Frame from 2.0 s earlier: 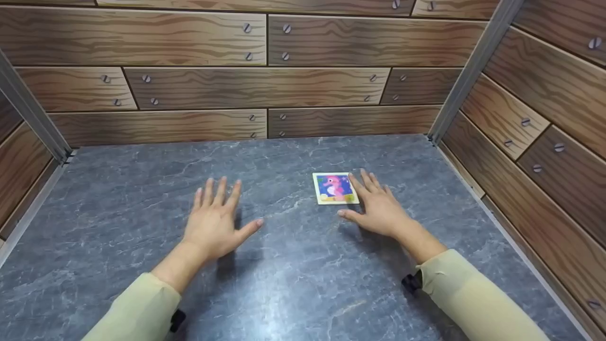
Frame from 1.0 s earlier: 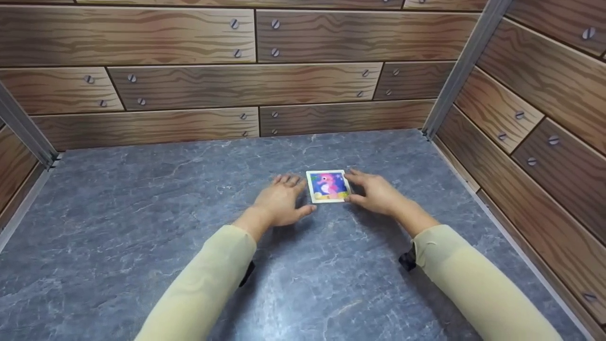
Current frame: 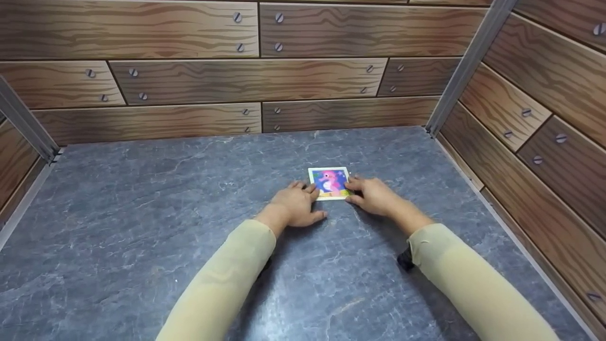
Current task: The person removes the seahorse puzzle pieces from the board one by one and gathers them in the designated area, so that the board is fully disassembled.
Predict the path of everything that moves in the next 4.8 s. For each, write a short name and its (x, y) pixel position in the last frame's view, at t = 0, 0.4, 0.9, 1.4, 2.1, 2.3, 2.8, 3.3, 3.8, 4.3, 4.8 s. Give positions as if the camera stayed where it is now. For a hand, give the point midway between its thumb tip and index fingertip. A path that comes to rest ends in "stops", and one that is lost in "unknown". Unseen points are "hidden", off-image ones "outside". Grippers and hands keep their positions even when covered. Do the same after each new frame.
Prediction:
seahorse puzzle board: (330, 184) (324, 188) (310, 197) (295, 207) (280, 220) (278, 223) (275, 231) stops
blue and green corner puzzle piece: (318, 175) (311, 180) (298, 189) (283, 197) (267, 211) (264, 214) (261, 220) stops
pink seahorse head puzzle piece: (329, 175) (323, 180) (309, 189) (294, 197) (279, 210) (276, 213) (274, 220) stops
left hand: (332, 205) (325, 210) (311, 221) (296, 231) (280, 246) (278, 249) (275, 257) stops
right hand: (352, 195) (347, 200) (335, 209) (321, 217) (309, 231) (307, 233) (304, 241) (305, 244) (306, 244) (302, 233) (283, 216)

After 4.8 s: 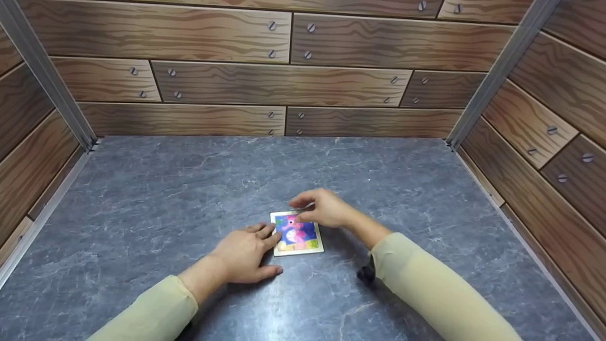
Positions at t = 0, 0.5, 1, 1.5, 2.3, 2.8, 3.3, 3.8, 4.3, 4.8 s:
right hand: (302, 216) (292, 221) stops

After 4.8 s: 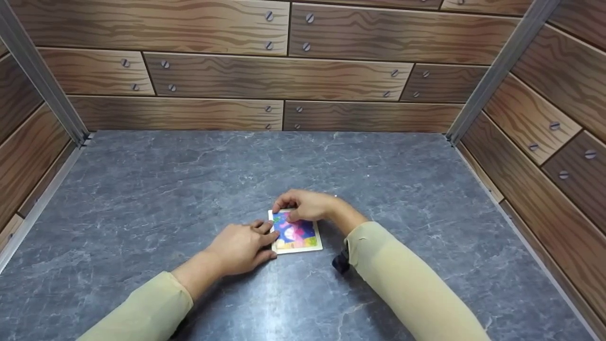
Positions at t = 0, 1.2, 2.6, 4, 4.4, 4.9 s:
blue and green corner puzzle piece: (280, 218) (280, 217) (280, 217) (280, 214) (280, 207) (306, 198)
right hand: (292, 221) (291, 219) (290, 220) (289, 216) (293, 210) (320, 200)

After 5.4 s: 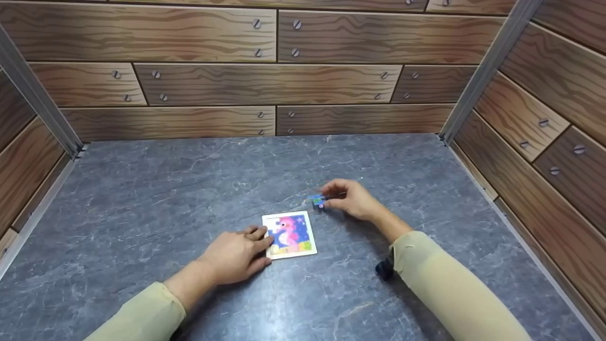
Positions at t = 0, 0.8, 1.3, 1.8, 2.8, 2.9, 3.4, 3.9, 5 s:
right hand: (330, 202) (342, 203) (341, 204) (341, 204) (341, 204) (341, 204) (341, 204) (343, 200) (319, 200)

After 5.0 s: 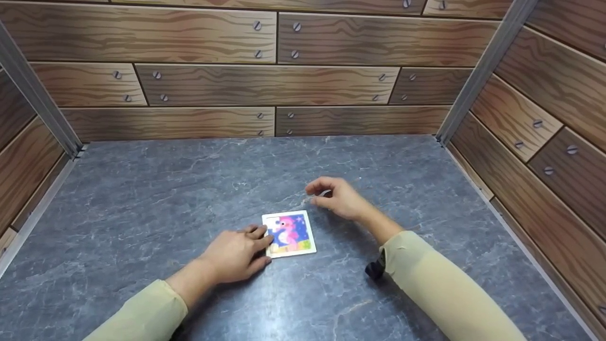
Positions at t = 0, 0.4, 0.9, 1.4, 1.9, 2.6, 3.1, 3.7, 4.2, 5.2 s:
right hand: (318, 200) (304, 205) (296, 213) (295, 217) (294, 219) (294, 222) stops

